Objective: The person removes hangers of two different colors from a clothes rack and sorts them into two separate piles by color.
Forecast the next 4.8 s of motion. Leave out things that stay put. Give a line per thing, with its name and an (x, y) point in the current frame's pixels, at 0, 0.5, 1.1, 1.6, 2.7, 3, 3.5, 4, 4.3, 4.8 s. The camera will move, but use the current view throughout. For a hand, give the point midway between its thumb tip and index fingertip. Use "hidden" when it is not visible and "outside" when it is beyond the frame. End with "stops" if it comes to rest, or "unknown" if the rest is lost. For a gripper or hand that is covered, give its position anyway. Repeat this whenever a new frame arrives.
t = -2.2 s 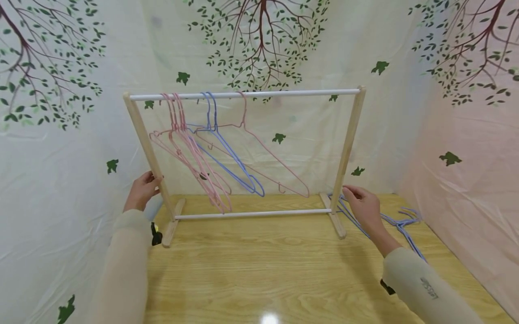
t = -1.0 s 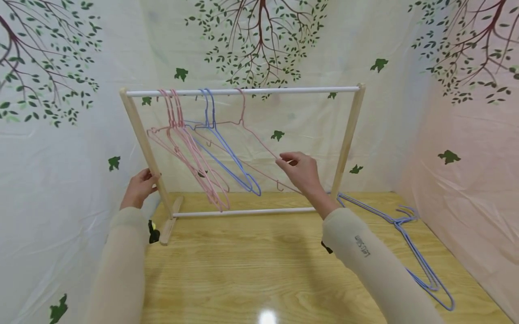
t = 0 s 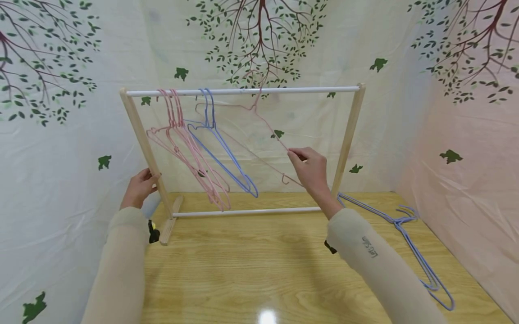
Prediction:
pink wire hanger: (257, 134) (279, 130) (302, 147) (307, 177) (317, 245) (324, 253) (331, 264) (318, 261) stops
right hand: (290, 151) (311, 153) (339, 174) (348, 203) (348, 257) (352, 259) (357, 264) (355, 252) (346, 235) (316, 201)

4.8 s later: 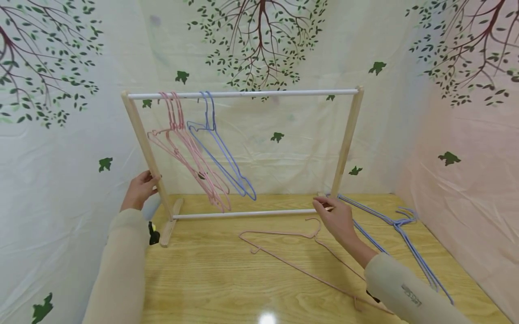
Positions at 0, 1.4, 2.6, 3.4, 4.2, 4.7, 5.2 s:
blue wire hanger: (221, 155) (221, 155) (227, 148) (259, 143) (302, 147) (329, 159) (358, 168)
right hand: (314, 201) (242, 154) (245, 153) (281, 156) (325, 170) (355, 188) (380, 198)

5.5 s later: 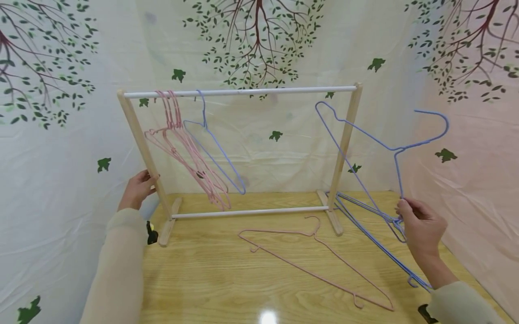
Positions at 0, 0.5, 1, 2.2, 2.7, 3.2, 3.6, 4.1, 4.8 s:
blue wire hanger: (378, 168) (403, 169) (410, 179) (388, 232) stops
right hand: (400, 199) (428, 202) (432, 211) (409, 239) (409, 225) (358, 207) (303, 192) (260, 161) (228, 155)

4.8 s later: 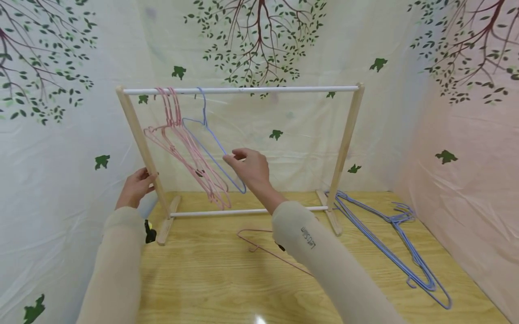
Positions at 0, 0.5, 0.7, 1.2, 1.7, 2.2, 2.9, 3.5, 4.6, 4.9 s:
light blue wire hanger: (212, 150) (214, 150) (216, 149) (227, 139) (247, 139) (273, 144) (317, 156) (351, 162) (424, 178) (414, 186)
right hand: (229, 154) (230, 153) (233, 151) (249, 150) (273, 155) (300, 163) (347, 183) (378, 190) (450, 212) (439, 217)

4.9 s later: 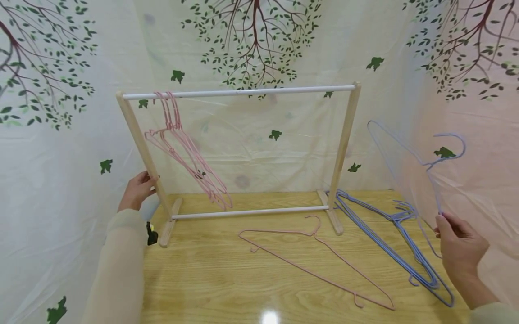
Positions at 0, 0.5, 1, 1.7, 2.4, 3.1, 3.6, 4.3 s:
light blue wire hanger: (413, 183) (392, 207) (382, 223) (386, 227) stops
right hand: (439, 213) (416, 226) (402, 237) (411, 237) (398, 220) (321, 192) (263, 173) (221, 160)

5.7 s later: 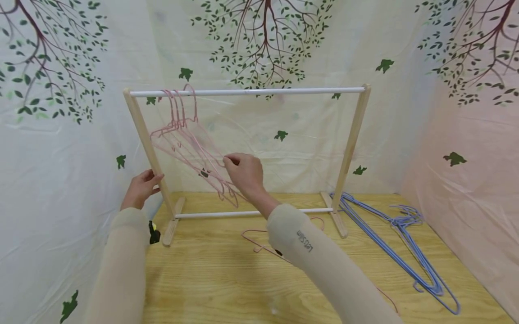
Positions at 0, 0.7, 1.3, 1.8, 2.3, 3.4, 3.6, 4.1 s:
pink wire hanger: (204, 151) (222, 144) (248, 148) (270, 161) (283, 187) (296, 247) (300, 249) (310, 251)
right hand: (225, 158) (246, 159) (275, 171) (302, 186) (319, 211) (338, 267) (339, 267) (345, 263)

